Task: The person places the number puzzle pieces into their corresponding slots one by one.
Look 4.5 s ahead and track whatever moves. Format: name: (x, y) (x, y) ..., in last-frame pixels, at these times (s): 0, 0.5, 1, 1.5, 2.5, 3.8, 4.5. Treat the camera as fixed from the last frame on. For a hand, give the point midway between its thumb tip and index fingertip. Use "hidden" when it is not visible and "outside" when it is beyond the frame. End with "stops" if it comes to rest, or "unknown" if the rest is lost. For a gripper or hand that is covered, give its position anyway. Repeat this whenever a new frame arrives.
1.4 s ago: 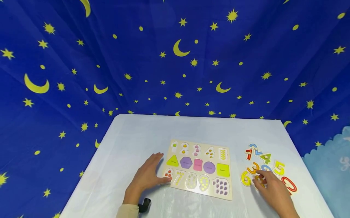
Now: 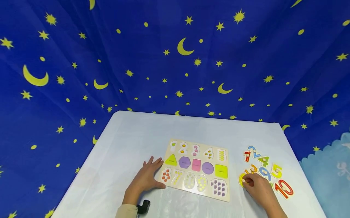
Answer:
yellow number 6 puzzle piece: (243, 179) (242, 178) (237, 177) (230, 175) (219, 175) (204, 173) (196, 175)
right hand: (242, 181) (242, 182) (237, 179) (229, 177) (218, 177) (203, 175) (196, 176)

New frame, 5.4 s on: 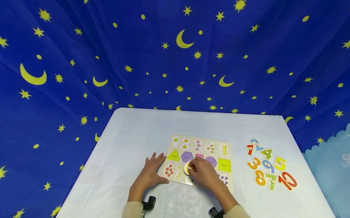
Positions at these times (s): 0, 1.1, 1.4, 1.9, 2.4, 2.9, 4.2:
yellow number 6 puzzle piece: (189, 168) (176, 170) (171, 170) stops
right hand: (189, 169) (176, 170) (172, 170) (168, 170) (168, 172) (169, 172) (187, 167)

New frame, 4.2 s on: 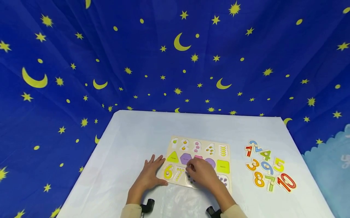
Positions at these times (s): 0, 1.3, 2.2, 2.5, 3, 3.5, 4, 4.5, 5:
right hand: (186, 168) (211, 168) (225, 170) (230, 171) (238, 172) (246, 175) (258, 178) stops

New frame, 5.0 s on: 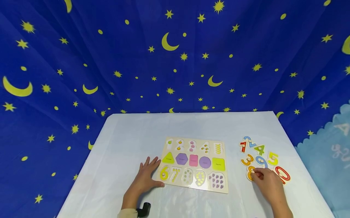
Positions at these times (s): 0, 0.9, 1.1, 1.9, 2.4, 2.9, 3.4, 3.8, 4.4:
orange number 8 puzzle piece: (252, 174) (235, 170) (233, 170) (224, 169) (217, 169) (212, 170) (204, 170) (197, 171) (188, 175)
right hand: (252, 174) (235, 170) (233, 170) (224, 169) (218, 169) (212, 170) (204, 170) (197, 171) (188, 175)

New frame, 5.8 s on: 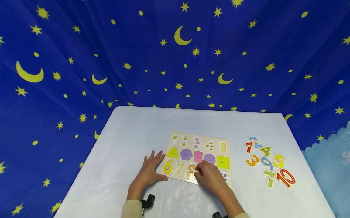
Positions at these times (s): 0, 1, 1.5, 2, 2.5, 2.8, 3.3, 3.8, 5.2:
right hand: (195, 173) (220, 168) (230, 169) (237, 170) (245, 172) (252, 174) (262, 175) (267, 176) (270, 177)

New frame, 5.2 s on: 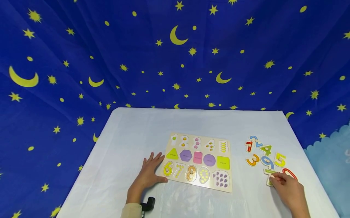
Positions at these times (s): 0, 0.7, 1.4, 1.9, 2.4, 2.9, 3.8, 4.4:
green number 7 puzzle piece: (270, 177) (263, 175) (251, 172) (243, 172) (234, 171) (229, 171) (219, 171) (213, 170)
right hand: (272, 177) (264, 176) (250, 172) (243, 172) (235, 171) (230, 171) (219, 172) (213, 171)

